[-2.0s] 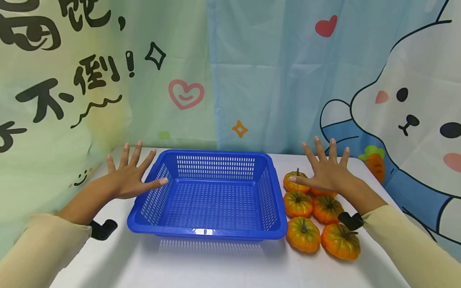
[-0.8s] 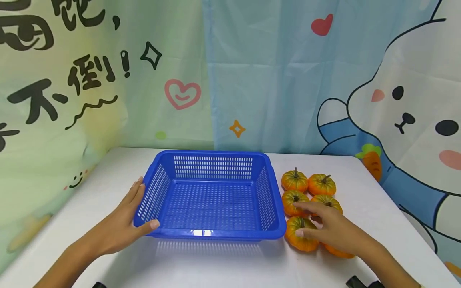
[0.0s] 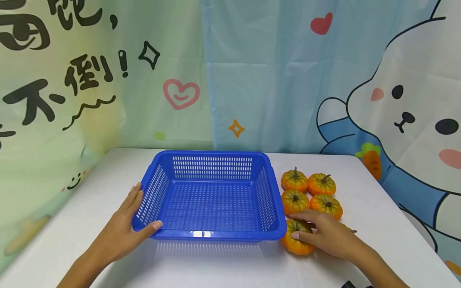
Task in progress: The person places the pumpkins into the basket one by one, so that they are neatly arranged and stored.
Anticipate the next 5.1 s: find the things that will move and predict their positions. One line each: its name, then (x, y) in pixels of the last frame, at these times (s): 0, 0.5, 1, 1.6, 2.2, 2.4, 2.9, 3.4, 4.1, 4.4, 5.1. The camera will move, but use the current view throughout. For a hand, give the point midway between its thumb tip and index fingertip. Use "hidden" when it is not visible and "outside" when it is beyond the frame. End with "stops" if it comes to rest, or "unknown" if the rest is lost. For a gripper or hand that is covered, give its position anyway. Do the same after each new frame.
small orange pumpkin: (298, 237) (298, 237) (300, 227) (307, 205) (286, 187) (276, 182) (259, 178) (244, 176) (222, 177) (205, 183) (179, 205)
right hand: (292, 223) (293, 222) (297, 211) (309, 190) (289, 174) (279, 171) (262, 168) (246, 167) (224, 169) (207, 175) (182, 197)

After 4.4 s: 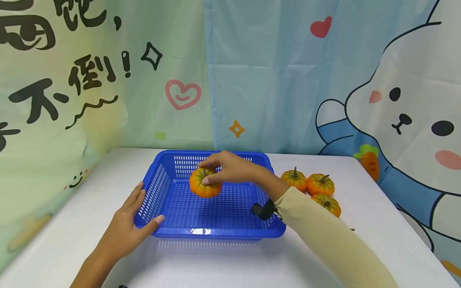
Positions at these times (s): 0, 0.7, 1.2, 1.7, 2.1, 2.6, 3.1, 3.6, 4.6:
small orange pumpkin: (205, 182) (180, 203) (168, 217) stops
right hand: (207, 174) (183, 195) (176, 207) (179, 206) (180, 198) (179, 187) (211, 177) (243, 186) (294, 204)

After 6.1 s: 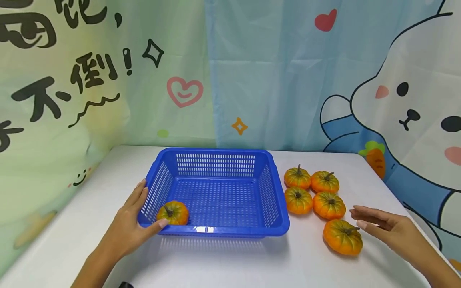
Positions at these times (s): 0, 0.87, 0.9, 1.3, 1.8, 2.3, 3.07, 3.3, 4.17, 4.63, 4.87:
small orange pumpkin: (343, 238) (342, 237) (342, 237) (343, 237) (346, 232) (333, 225) (310, 204) (303, 203) (282, 192) (270, 187) (264, 187)
right hand: (355, 213) (342, 223) (342, 223) (342, 223) (344, 218) (331, 208) (312, 189) (308, 189) (285, 179) (272, 176) (267, 175)

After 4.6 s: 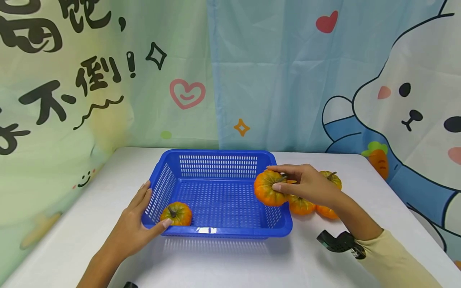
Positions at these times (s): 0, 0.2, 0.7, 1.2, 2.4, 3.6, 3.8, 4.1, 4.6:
small orange pumpkin: (272, 188) (267, 188) (256, 179) (243, 179) (221, 184) (210, 212) (209, 213) (209, 216) (206, 217)
right hand: (274, 177) (270, 176) (258, 169) (245, 169) (221, 176) (210, 204) stops

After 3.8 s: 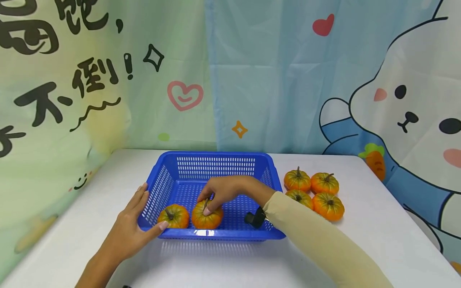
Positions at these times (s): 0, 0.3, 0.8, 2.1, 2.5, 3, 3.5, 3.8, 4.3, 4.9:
right hand: (207, 208) (207, 210) (209, 209) (229, 179) (251, 174) (276, 178) (295, 179) (299, 183) (295, 191) (290, 199)

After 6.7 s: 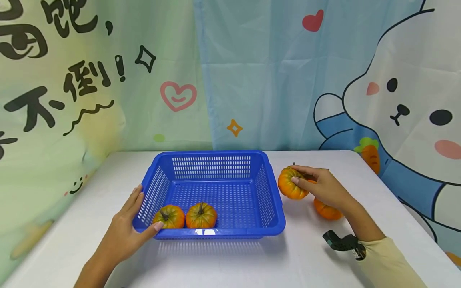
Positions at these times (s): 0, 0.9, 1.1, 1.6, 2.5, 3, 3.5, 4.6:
small orange pumpkin: (293, 183) (291, 178) (284, 175) (264, 178) (235, 178) (224, 190) (228, 209) (231, 218)
right hand: (295, 172) (295, 166) (287, 162) (266, 168) (235, 171) (224, 183) (226, 204) (230, 214)

